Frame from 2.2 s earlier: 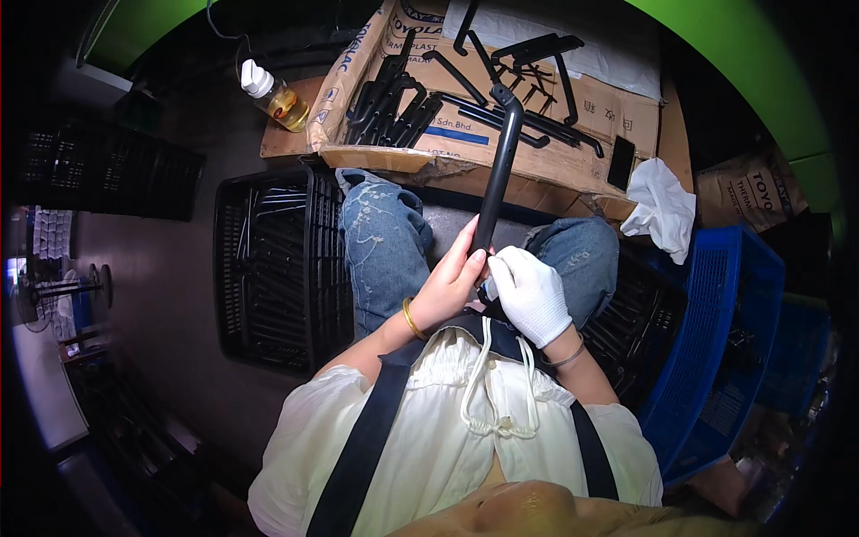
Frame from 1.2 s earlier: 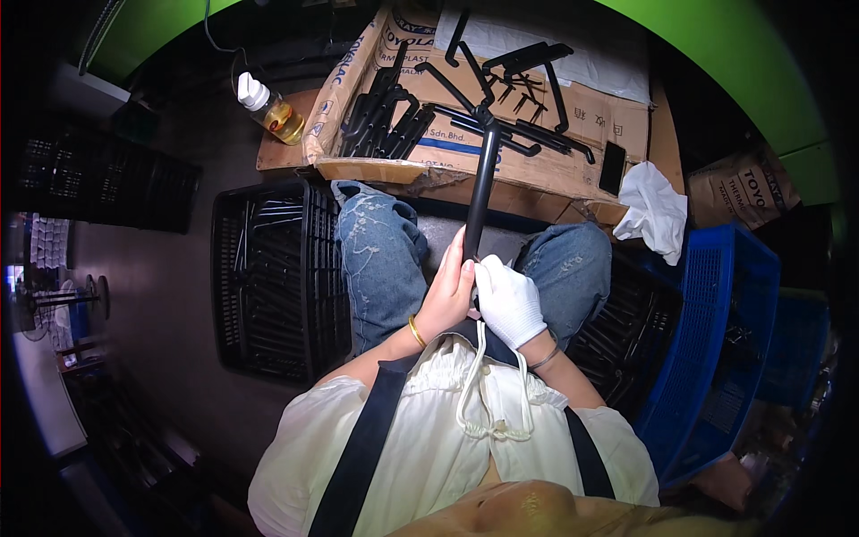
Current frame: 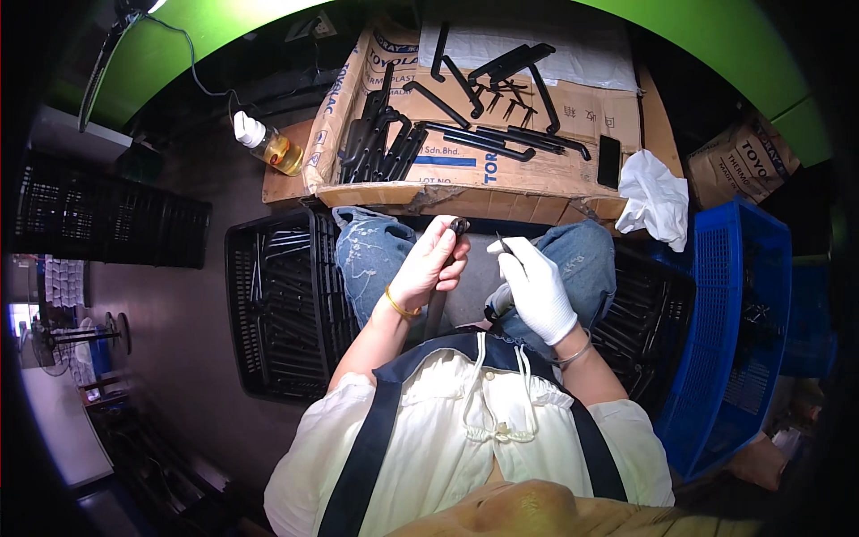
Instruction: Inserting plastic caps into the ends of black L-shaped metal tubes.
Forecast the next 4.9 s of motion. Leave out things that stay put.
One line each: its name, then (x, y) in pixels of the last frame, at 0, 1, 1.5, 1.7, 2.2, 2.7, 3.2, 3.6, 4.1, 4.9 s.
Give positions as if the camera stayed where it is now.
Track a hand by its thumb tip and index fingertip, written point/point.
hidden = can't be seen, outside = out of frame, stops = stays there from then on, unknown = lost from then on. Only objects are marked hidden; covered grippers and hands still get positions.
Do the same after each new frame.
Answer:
black L-shaped tube: (443, 282) (451, 296) (431, 299) (441, 263) (444, 253) (441, 251) (441, 247) (449, 288) (456, 275) (458, 277)
thin black trimming knife: (502, 242) (490, 259) (541, 219) (499, 232) (444, 270) (446, 272) (488, 243) (463, 258) (501, 247) (510, 278)
left hand: (451, 231)/(465, 228) (474, 253)/(481, 257) (456, 257)/(461, 261) (426, 221)/(443, 232) (434, 272)/(438, 269) (441, 276)/(433, 272) (414, 263)/(426, 271) (397, 238)/(435, 250) (418, 252)/(450, 261) (479, 291)/(464, 276)
right hand: (504, 258)/(498, 254) (496, 270)/(498, 262) (547, 228)/(550, 230) (507, 247)/(498, 249) (451, 282)/(451, 278) (452, 285)/(457, 285) (493, 256)/(486, 261) (443, 266)/(435, 247) (475, 246)/(470, 253) (490, 279)/(491, 277)

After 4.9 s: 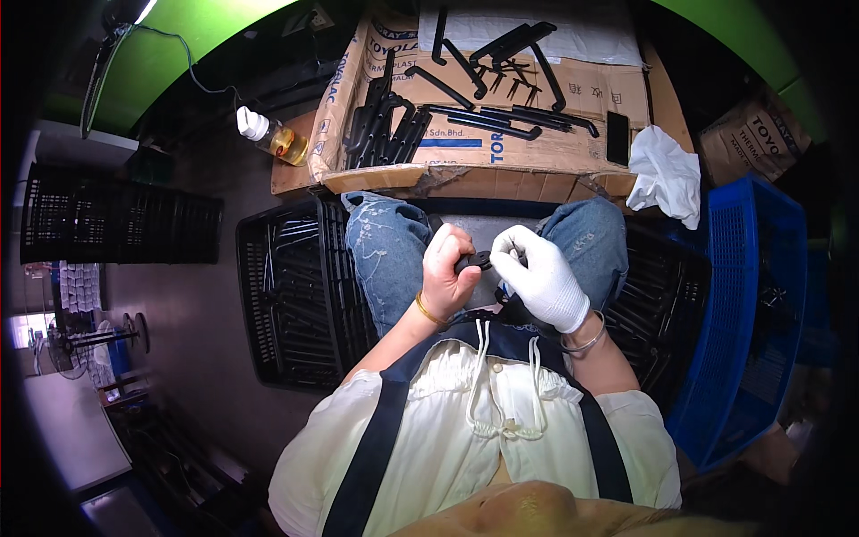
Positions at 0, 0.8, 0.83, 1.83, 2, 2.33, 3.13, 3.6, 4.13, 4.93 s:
black L-shaped tube: (462, 255) (516, 284) (518, 283) (505, 255) (501, 263) (462, 278) (435, 316) (469, 312) (444, 221) (434, 183)
thin black trimming knife: (515, 255) (550, 252) (552, 253) (543, 244) (529, 236) (484, 271) (456, 316) (468, 265) (458, 143) (468, 111)
left hand: (483, 268)/(469, 254) (466, 222)/(498, 252) (471, 224)/(503, 251) (531, 272)/(516, 259) (503, 270)/(503, 262) (437, 283)/(469, 273) (413, 333)/(441, 315) (420, 229)/(459, 260) (434, 130)/(448, 154) (422, 113)/(437, 140)
right hand: (494, 256)/(496, 255) (525, 246)/(526, 237) (525, 249)/(526, 239) (532, 258)/(524, 255) (520, 250)/(509, 257) (490, 279)/(482, 283) (459, 332)/(456, 326) (445, 275)/(442, 245) (435, 155)/(436, 132) (452, 114)/(446, 122)

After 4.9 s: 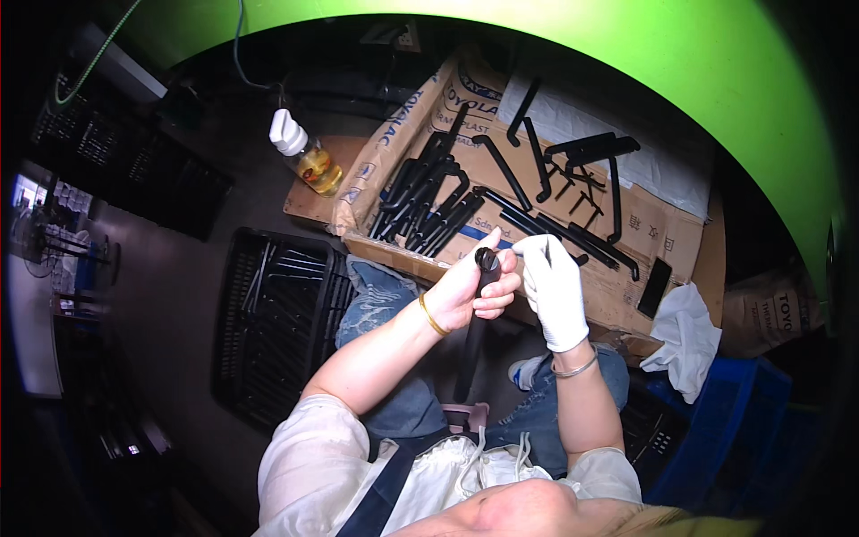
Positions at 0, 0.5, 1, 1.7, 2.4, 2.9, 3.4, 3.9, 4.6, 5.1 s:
black L-shaped tube: (478, 320) (469, 301) (473, 310) (478, 260) hidden hidden hidden hidden hidden hidden
black L-shaped tube: (544, 238) (544, 238) (544, 238) (544, 238) (544, 238) (544, 238) (544, 238) (539, 248) (569, 229) (573, 228)
thin black trimming knife: (548, 254) (515, 274) (509, 295) hidden hidden hidden (616, 276) (616, 281) (597, 276) (582, 272)
left hand: (493, 227)/(500, 272) (473, 214)/(489, 260) (466, 215)/(477, 254) (419, 175)/(439, 198) outside outside (558, 242)/(566, 234) (512, 243)/(516, 224) (544, 264)/(548, 259) (538, 279)/(552, 246)
right hand: (530, 249)/(518, 254) (488, 274)/(496, 241) (486, 282)/(488, 274) (489, 319)/(503, 313) (617, 424)/(604, 431) (654, 397)/(646, 396) (629, 236)/(617, 220) (646, 238)/(629, 226) (552, 244)/(548, 251) (571, 225)/(566, 238)

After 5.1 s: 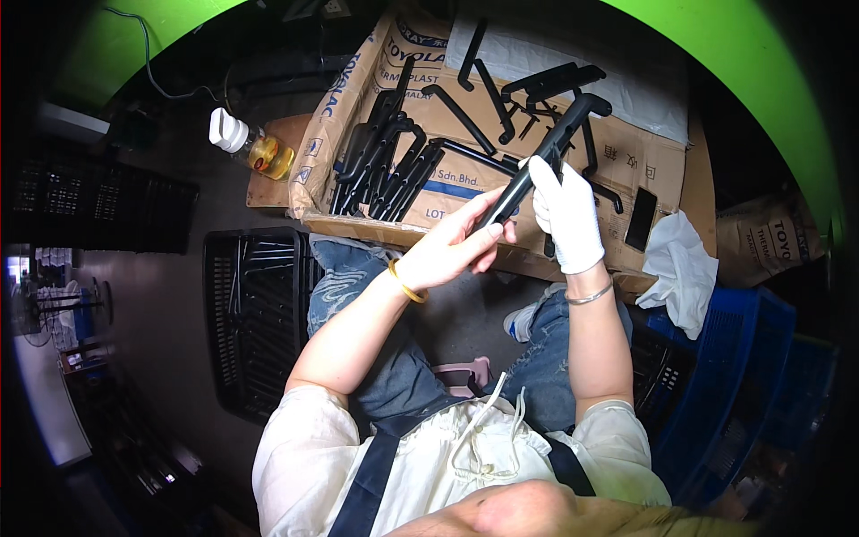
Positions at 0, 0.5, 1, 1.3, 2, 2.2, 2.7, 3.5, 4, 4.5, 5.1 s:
black L-shaped tube: (534, 168) (536, 175) (540, 179) (539, 181) (535, 187) (535, 187) (522, 161) (545, 157) (480, 132) stops
thin black trimming knife: (552, 215) hidden hidden hidden hidden hidden (536, 194) (512, 198) (495, 202) (482, 212) hidden
left hand: (501, 230)/(513, 191) (456, 177)/(497, 188) (463, 181)/(500, 194) (463, 183)/(498, 195) (460, 186)/(496, 199) (461, 186)/(496, 201) (459, 185)/(492, 191) (503, 227)/(510, 214) (457, 188)/(475, 191) (468, 206)/(476, 184) (469, 208)/(468, 179)
right hand: (531, 165)/(528, 180) (500, 235)/(497, 227) (498, 237)/(493, 230) (496, 237)/(493, 231) (489, 237)/(486, 237) (489, 236)/(486, 238) (514, 188)/(519, 178) (518, 182)/(524, 189) (507, 216)/(504, 212) (488, 224)/(490, 226) (479, 226)/(478, 227)

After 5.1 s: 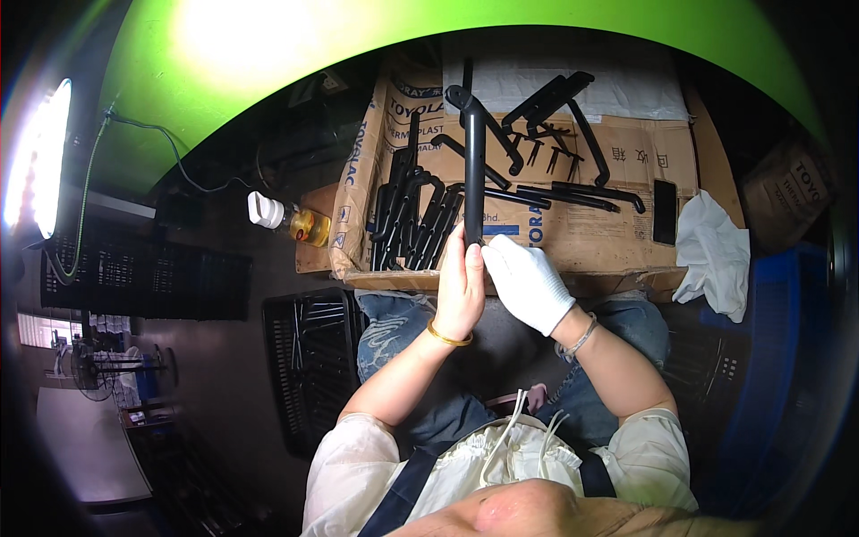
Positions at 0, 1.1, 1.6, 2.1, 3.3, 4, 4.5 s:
black L-shaped tube: (474, 175) (487, 313) (486, 268) (493, 269) (497, 284) (459, 235) (451, 232)
thin black trimming knife: hidden (533, 232) (504, 263) (507, 267) (507, 250) (463, 276) (464, 274)
left hand: (474, 245)/(471, 219) (492, 253)/(515, 250) (489, 264)/(498, 256) (498, 269)/(498, 260) (464, 243)/(497, 225) (452, 279)/(459, 259) (460, 278)/(457, 258)
right hand: (487, 259)/(488, 260) (511, 241)/(506, 241) (515, 271)/(514, 264) (514, 273)/(519, 269) (479, 265)/(475, 238) (469, 287)/(471, 281) (472, 285)/(474, 280)

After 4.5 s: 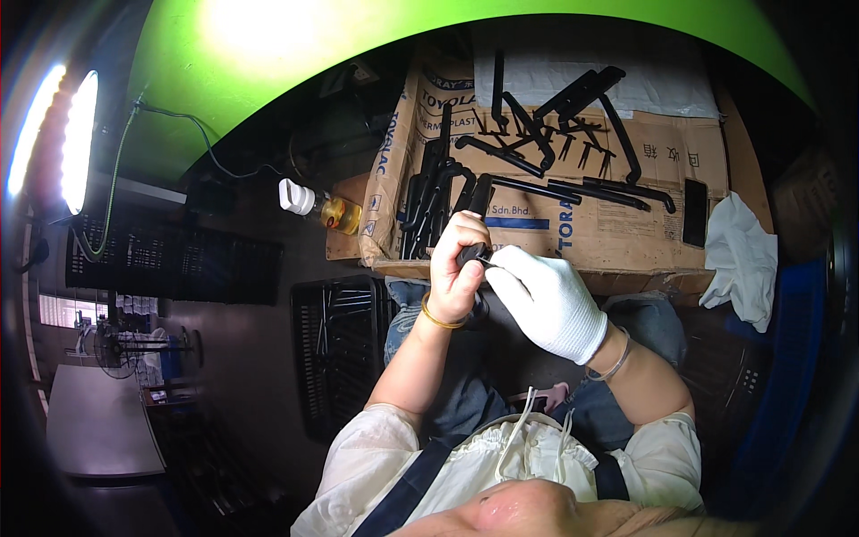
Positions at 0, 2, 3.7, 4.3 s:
small black branched plastic sprue: (596, 153) (596, 153) hidden (632, 126)
left hand: (483, 267)/(483, 248) (564, 268)/(555, 243) (492, 240)/(484, 226) (499, 237)/(491, 235)
right hand: (495, 275)/(498, 270) (747, 357)/(729, 352) (593, 143)/(595, 138) (636, 144)/(643, 146)

